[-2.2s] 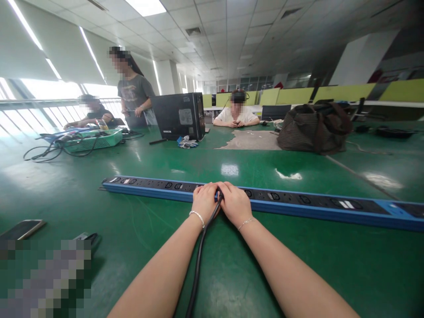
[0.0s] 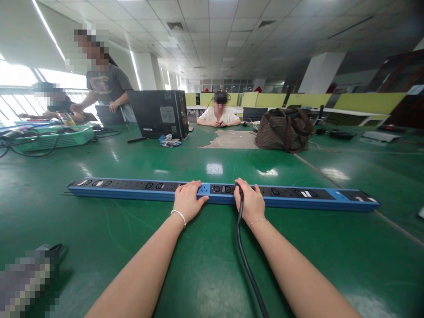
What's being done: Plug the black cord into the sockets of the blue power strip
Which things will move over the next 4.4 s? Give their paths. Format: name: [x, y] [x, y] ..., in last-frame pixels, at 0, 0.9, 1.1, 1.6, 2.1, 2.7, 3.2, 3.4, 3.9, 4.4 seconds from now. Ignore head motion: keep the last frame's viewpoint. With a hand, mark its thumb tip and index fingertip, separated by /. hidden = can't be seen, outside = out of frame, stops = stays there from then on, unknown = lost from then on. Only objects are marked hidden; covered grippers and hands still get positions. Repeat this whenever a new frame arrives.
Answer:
black power cord with plug: [240, 246] [242, 245] [242, 243] [242, 244] [294, 245] [311, 249] [306, 252] [305, 250] [305, 245] [304, 243]
right hand: [238, 188]/[235, 181] [238, 190]/[241, 181] [237, 189]/[240, 184] [237, 187]/[239, 184] [281, 181]/[278, 176] [292, 185]/[288, 182] [288, 190]/[284, 185] stops

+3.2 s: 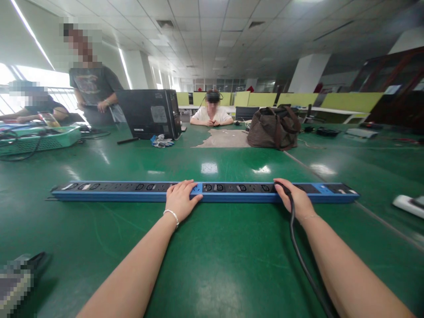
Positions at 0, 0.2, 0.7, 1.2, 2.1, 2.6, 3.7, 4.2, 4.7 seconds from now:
black power cord with plug: [294, 244] [293, 242] [293, 238] [292, 236] [293, 235] [293, 233] [343, 241] [342, 242] hidden
right hand: [277, 186]/[273, 182] [275, 187]/[272, 182] [275, 187]/[273, 182] [276, 186]/[274, 181] [277, 186]/[274, 183] [277, 186]/[275, 183] [316, 182]/[309, 181] [313, 183]/[308, 181] unknown

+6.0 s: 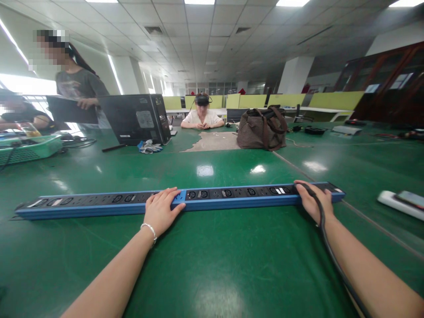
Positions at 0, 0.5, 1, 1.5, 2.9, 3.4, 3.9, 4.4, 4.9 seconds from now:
black power cord with plug: [327, 244] [365, 249] [354, 249] [344, 249] [337, 250] [335, 250] [334, 253] [333, 253] [348, 253]
right hand: [299, 185]/[294, 185] [336, 182]/[330, 178] unknown

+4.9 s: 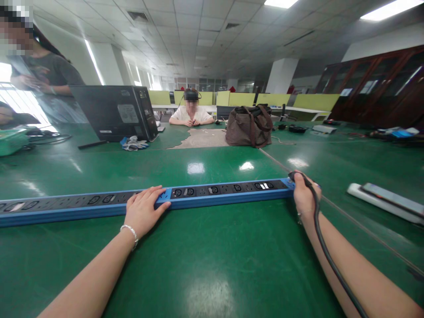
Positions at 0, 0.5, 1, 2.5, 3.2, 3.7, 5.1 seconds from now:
black power cord with plug: [321, 240] [285, 242] [282, 240] [277, 243] [273, 240] [273, 240] [219, 245]
right hand: [299, 174]/[295, 172] [252, 179]/[250, 177] [251, 181]/[252, 174] [248, 186]/[247, 181] [248, 185]/[248, 181] [249, 184]/[247, 181] [201, 185]/[201, 180]

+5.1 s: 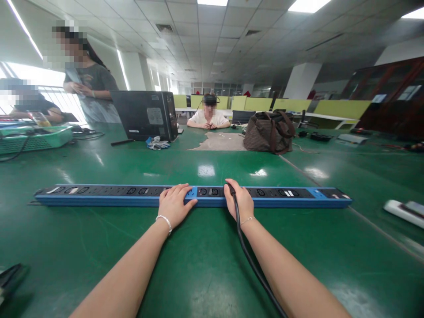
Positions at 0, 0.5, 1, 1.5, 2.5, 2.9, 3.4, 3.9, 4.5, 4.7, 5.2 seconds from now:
black power cord with plug: [243, 246] [240, 247] [246, 249] [244, 249] [236, 253] stops

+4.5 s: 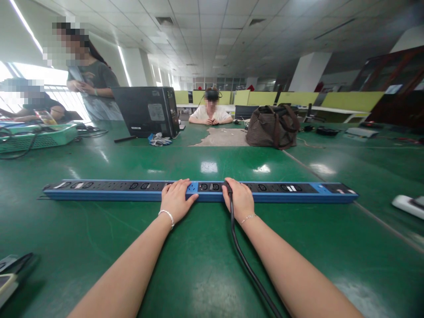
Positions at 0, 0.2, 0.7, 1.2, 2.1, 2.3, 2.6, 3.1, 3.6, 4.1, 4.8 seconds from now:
black power cord with plug: [237, 246] [236, 244] [236, 244] [235, 245] [197, 244] [193, 244] [192, 244] [192, 244] [191, 247] [191, 244] [193, 241]
left hand: [195, 194]/[192, 183] [195, 193]/[192, 183] [195, 194]/[192, 183] [195, 194]/[190, 182] [175, 183]/[180, 178] [177, 183]/[181, 179] [183, 186]/[187, 182] [193, 191]/[194, 177] [193, 189]/[195, 180] [193, 189]/[196, 180] [187, 180]/[186, 173]
right hand: [225, 187]/[224, 180] [225, 187]/[224, 180] [225, 187]/[224, 180] [220, 184]/[220, 178] [189, 184]/[193, 179] [187, 185]/[190, 182] [190, 186]/[190, 181] [199, 198]/[199, 179] [213, 199]/[213, 183] [209, 198]/[212, 183] [206, 196]/[211, 183]

